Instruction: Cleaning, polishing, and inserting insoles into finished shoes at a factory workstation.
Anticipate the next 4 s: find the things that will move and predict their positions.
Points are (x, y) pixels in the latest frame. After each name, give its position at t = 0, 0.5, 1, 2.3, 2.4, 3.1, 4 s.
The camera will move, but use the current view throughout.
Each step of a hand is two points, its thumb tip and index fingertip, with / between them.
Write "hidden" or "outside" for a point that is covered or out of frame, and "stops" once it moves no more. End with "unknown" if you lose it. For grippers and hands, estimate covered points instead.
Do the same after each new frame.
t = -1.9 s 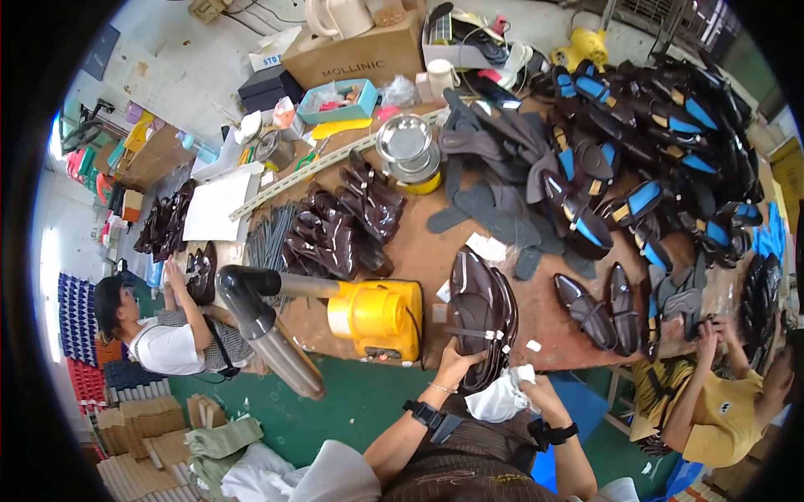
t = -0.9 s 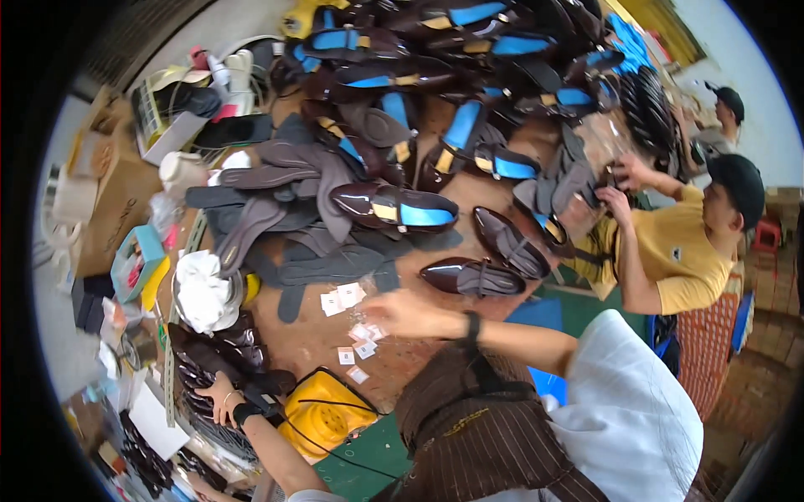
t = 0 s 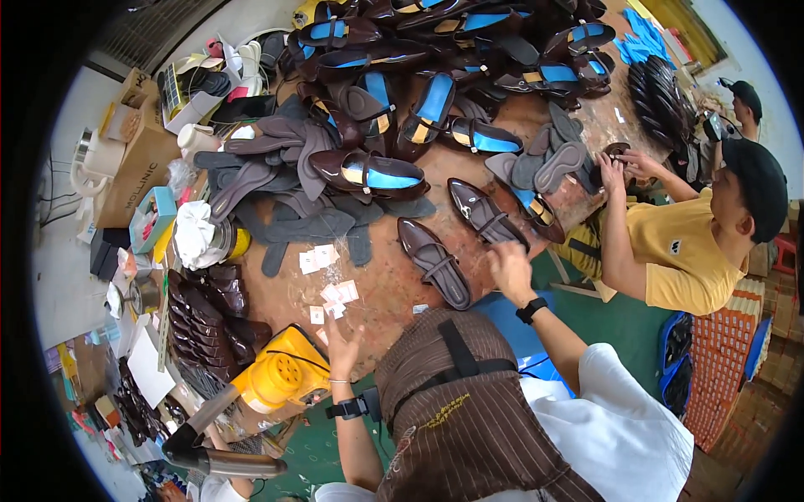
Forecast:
glossy brown strap shoe: (486, 217) (470, 235) (331, 318) (330, 340) stops
glossy brown strap shoe: (435, 262) (435, 262) (436, 262) (350, 298) stops
left hand: (360, 327)/(327, 310) (392, 322)/(374, 302) (344, 346)/(324, 325) (394, 412)/(386, 399) (394, 413)/(387, 401) (400, 392)/(396, 380) (473, 353)/(464, 343)
right hand: (495, 258)/(498, 249) (503, 272)/(503, 267) (465, 270)/(468, 264) (457, 300)/(478, 253) (458, 301)/(478, 252) (454, 309)/(473, 258) (461, 318)/(477, 265)

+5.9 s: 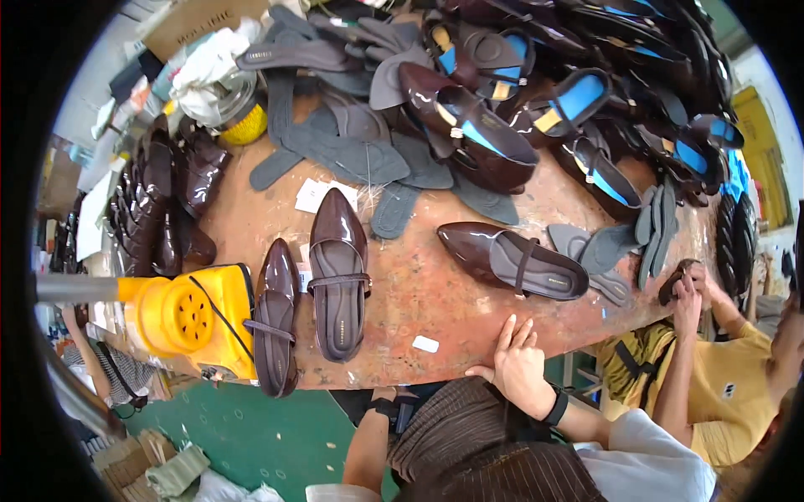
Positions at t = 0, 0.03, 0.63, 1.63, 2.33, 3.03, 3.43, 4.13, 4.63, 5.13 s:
glossy brown strap shoe: (513, 261) (513, 261) (502, 258) (257, 298) (265, 312) stops
glossy brown strap shoe: (467, 122) (467, 122) (467, 122) (467, 122) (439, 319) (448, 331) (439, 340) (415, 352) stops
gray insole: hidden hidden hidden hidden hidden (525, 172) (515, 379) (496, 332) (431, 352) (436, 350)
left hand: (410, 399)/(395, 376) (409, 397)/(394, 373) (479, 381)/(463, 347) (250, 363)/(237, 333) (430, 365)/(426, 325) (441, 365)/(418, 329) (503, 395)/(492, 364) (409, 393)/(331, 368) (419, 405)/(315, 379) (384, 386)/(370, 361)
right hand: (470, 372)/(514, 317) (470, 369)/(514, 314) (543, 284)/(546, 267) (543, 236)/(548, 212) (498, 261)/(497, 250) (555, 238)/(544, 191) (518, 397)/(498, 365) (474, 363)/(456, 347) (414, 379)/(402, 370) (404, 383)/(380, 377)

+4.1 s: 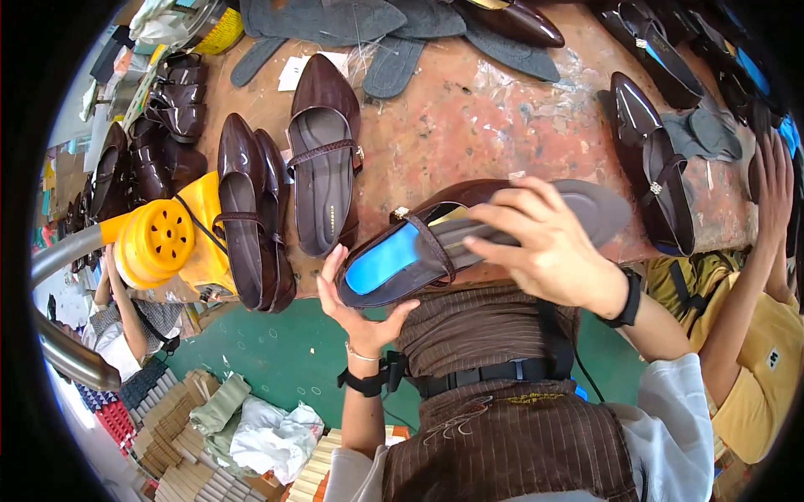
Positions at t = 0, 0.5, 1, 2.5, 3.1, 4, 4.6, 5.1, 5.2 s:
glossy brown strap shoe: (425, 245) (413, 250) (420, 249) (464, 183) (456, 187) (222, 169) (230, 199) stops
gray insole: (534, 220) (449, 245) (451, 244) (444, 201) (452, 230) hidden hidden (229, 231) (229, 231)
glossy brown strap shoe: (509, 18) (509, 18) (509, 18) (509, 18) (509, 18) (509, 18) (491, 24) (447, 263) (453, 267)
gray insole: hidden hidden hidden hidden hidden (555, 179) (620, 156) (579, 253) (556, 260)
left hand: (422, 300)/(315, 269) (432, 317)/(298, 285) (387, 291)/(370, 258) (493, 302)/(485, 271) (481, 314)/(468, 282) (296, 175)/(278, 143) (433, 11)/(451, 2) (434, 301)/(431, 280) (435, 308)/(383, 281)
right hand: (504, 262)/(479, 238) (426, 282)/(411, 270) (415, 287)/(387, 279) (474, 218)/(469, 160) (463, 200)/(455, 189) (617, 194)/(622, 164) (625, 222)/(627, 160) (572, 280)/(563, 248) (547, 281)/(525, 261)

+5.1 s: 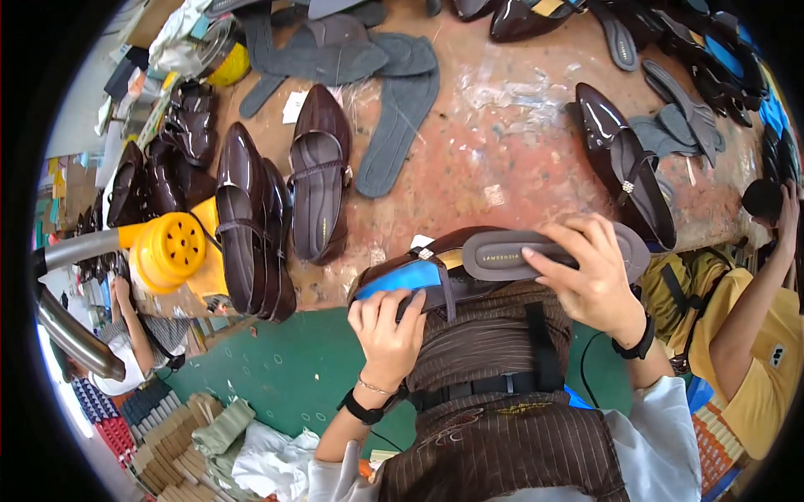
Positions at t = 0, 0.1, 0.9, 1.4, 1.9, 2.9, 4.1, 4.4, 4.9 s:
glossy brown strap shoe: (433, 274) (438, 275) (446, 274) (450, 274) (453, 206) (452, 194) (249, 209) (256, 207) (270, 213)
gray insole: (553, 254) (533, 263) (450, 278) (457, 279) (456, 234) (449, 232) (251, 235) (257, 233) (275, 241)
nested stack of glossy brown shoes: hidden hidden (631, 150) (631, 150) (631, 150) (631, 150) (646, 165) (643, 175) (233, 93)
left hand: (423, 309)/(418, 288) (424, 317)/(373, 287) (425, 343)/(344, 275) (385, 297)/(377, 281) (478, 317)/(472, 284) (479, 314)/(472, 283) (276, 292)/(261, 294) (296, 283)/(223, 272) (327, 269)/(263, 271)
right hand: (550, 281)/(536, 249) (526, 284)/(502, 265) (423, 309)/(398, 289) (442, 307)/(420, 285) (473, 243)/(465, 219) (454, 206)/(454, 188) (682, 224)/(682, 182) (676, 227)/(671, 189) (288, 192)/(278, 96)

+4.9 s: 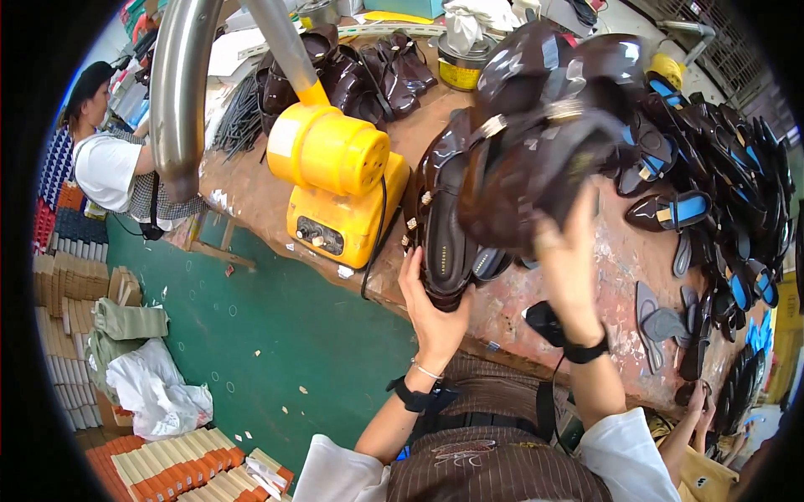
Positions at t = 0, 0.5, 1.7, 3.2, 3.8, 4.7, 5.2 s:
nested stack of glossy brown shoes: (546, 138) (492, 192) (470, 269) (223, 294) (191, 307) (240, 323) (242, 327)
left hand: (466, 288)/(416, 250) (433, 257)/(403, 246) (351, 360)/(354, 277) (117, 334)/(131, 301) (137, 401)/(118, 408) (210, 431)/(222, 396) (269, 399)/(299, 358)
right hand: (544, 232)/(582, 182) (510, 248)/(527, 202) (510, 340)/(504, 308) (250, 343)/(221, 341) (224, 326)/(202, 342) (268, 372)/(263, 355) (302, 395)/(302, 354)

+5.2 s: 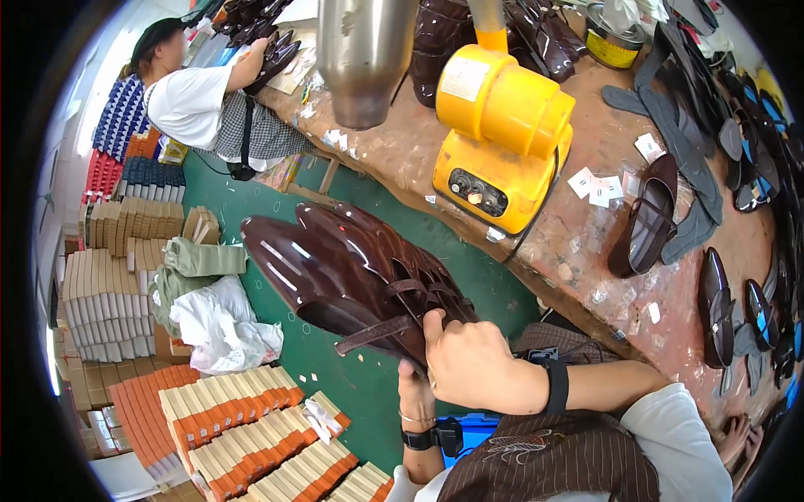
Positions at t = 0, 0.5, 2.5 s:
nested stack of glossy brown shoes: (364, 282) (434, 278) (327, 234)
left hand: (388, 364)/(421, 320) (415, 328)/(433, 299) (329, 265)/(357, 206)
right hand: (436, 367)/(444, 321) (629, 270)/(632, 250) (736, 274)/(741, 255)

